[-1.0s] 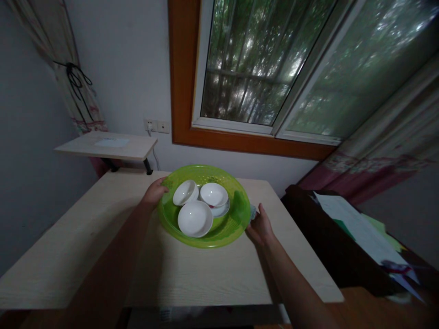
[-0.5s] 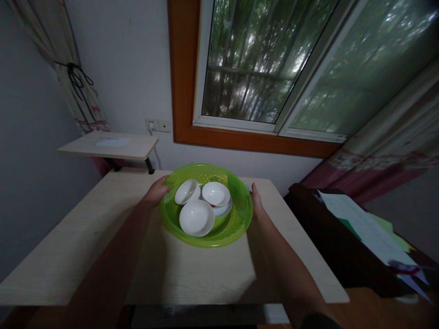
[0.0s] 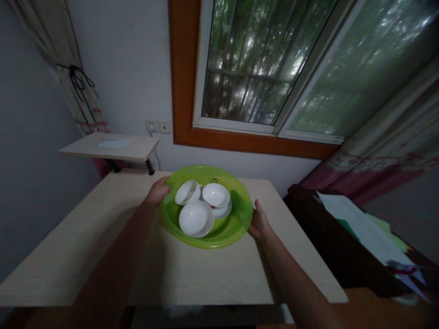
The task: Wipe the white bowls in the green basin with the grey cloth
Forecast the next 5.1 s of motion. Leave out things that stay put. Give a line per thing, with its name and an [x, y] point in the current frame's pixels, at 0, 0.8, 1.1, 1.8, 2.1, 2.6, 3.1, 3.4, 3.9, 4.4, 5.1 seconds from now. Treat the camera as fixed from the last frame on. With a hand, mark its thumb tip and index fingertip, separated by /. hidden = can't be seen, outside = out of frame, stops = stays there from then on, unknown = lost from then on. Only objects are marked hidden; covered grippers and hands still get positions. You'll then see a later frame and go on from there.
grey cloth: [247, 208] [249, 202] [250, 200] [252, 208] [250, 197] [252, 206] [252, 205] [249, 195] [248, 193] [253, 209] [252, 207]
right hand: [252, 200]/[239, 200] [245, 184]/[231, 184] [255, 195]/[242, 192] [255, 204]/[245, 201] [251, 193]/[238, 191] [256, 202]/[244, 198] [254, 202]/[244, 200] [249, 191]/[236, 191] [249, 189]/[234, 188] [256, 204]/[246, 202] [246, 188]/[229, 188]

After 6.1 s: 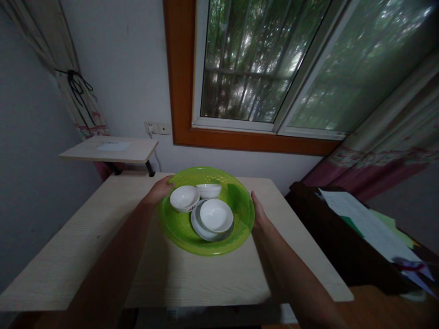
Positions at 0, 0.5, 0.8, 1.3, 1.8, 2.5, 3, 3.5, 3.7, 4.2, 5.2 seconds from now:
grey cloth: [250, 195] [250, 195] [250, 195] [251, 202] [252, 206] [254, 211] [250, 195] [252, 203] [255, 208] [252, 203] [254, 207]
left hand: [176, 184]/[178, 178] [179, 182]/[179, 179] [176, 184]/[178, 180] [165, 201]/[160, 198] [170, 204]/[171, 196] [170, 192]/[170, 181] [171, 191]/[173, 179] [161, 186]/[161, 185] [166, 204]/[155, 197] unknown
right hand: [249, 193]/[233, 194] [244, 185]/[228, 188] [249, 191]/[236, 194] [251, 198]/[239, 198] [248, 191]/[232, 193] [259, 205]/[248, 204] [250, 189]/[235, 189] [254, 196]/[241, 196] [258, 202]/[247, 202] [252, 196]/[237, 196] [256, 201]/[244, 199]

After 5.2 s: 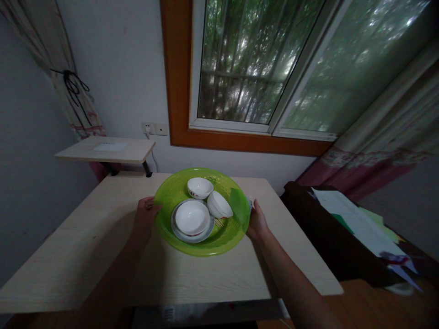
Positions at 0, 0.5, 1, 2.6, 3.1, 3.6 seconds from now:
grey cloth: [249, 206] [247, 201] [248, 202] [250, 208] [245, 197] [248, 201]
left hand: [162, 205]/[154, 199] [165, 193]/[164, 185] [162, 199]/[162, 195] [166, 210]/[163, 204] [165, 199]/[168, 195] [166, 206]/[165, 201]
right hand: [252, 200]/[240, 199] [247, 196]/[234, 195] [249, 197]/[235, 196] [251, 201]/[239, 199] [246, 194]/[232, 194] [248, 197]/[234, 196]

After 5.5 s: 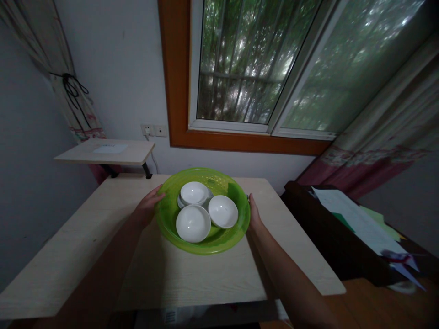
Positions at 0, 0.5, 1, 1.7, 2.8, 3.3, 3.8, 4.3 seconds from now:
left hand: [168, 195]/[169, 185] [166, 201]/[160, 193] [167, 204]/[162, 190] [168, 188]/[160, 181] [169, 191]/[173, 178] stops

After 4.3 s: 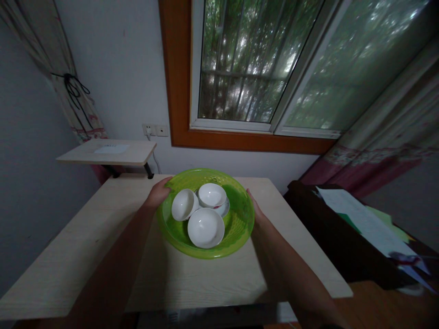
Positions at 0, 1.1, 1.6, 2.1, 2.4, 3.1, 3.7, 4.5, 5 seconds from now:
grey cloth: hidden [256, 207] [244, 202] [228, 181] [221, 178] [240, 207] [239, 204] [232, 233] [227, 239]
right hand: [244, 190]/[229, 193] [257, 206]/[252, 202] [248, 201]/[244, 199] [233, 186]/[224, 180] [224, 180]/[218, 174] [244, 206]/[241, 210] [234, 212]/[231, 209] [229, 231]/[239, 238] [227, 237]/[239, 246]

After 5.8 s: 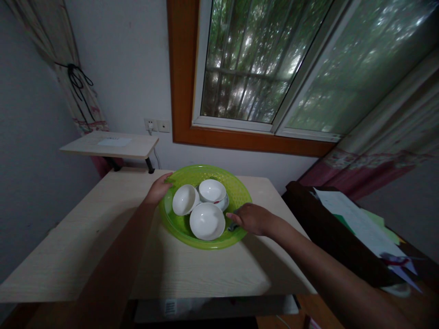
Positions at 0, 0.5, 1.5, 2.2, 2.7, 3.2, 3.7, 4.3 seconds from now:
grey cloth: [233, 225] [233, 222] [232, 224] [235, 196] [233, 188] [231, 180] [227, 177] [232, 226]
right hand: [226, 216]/[240, 226] [226, 212]/[240, 220] [227, 216]/[240, 225] [232, 210]/[231, 209] unknown

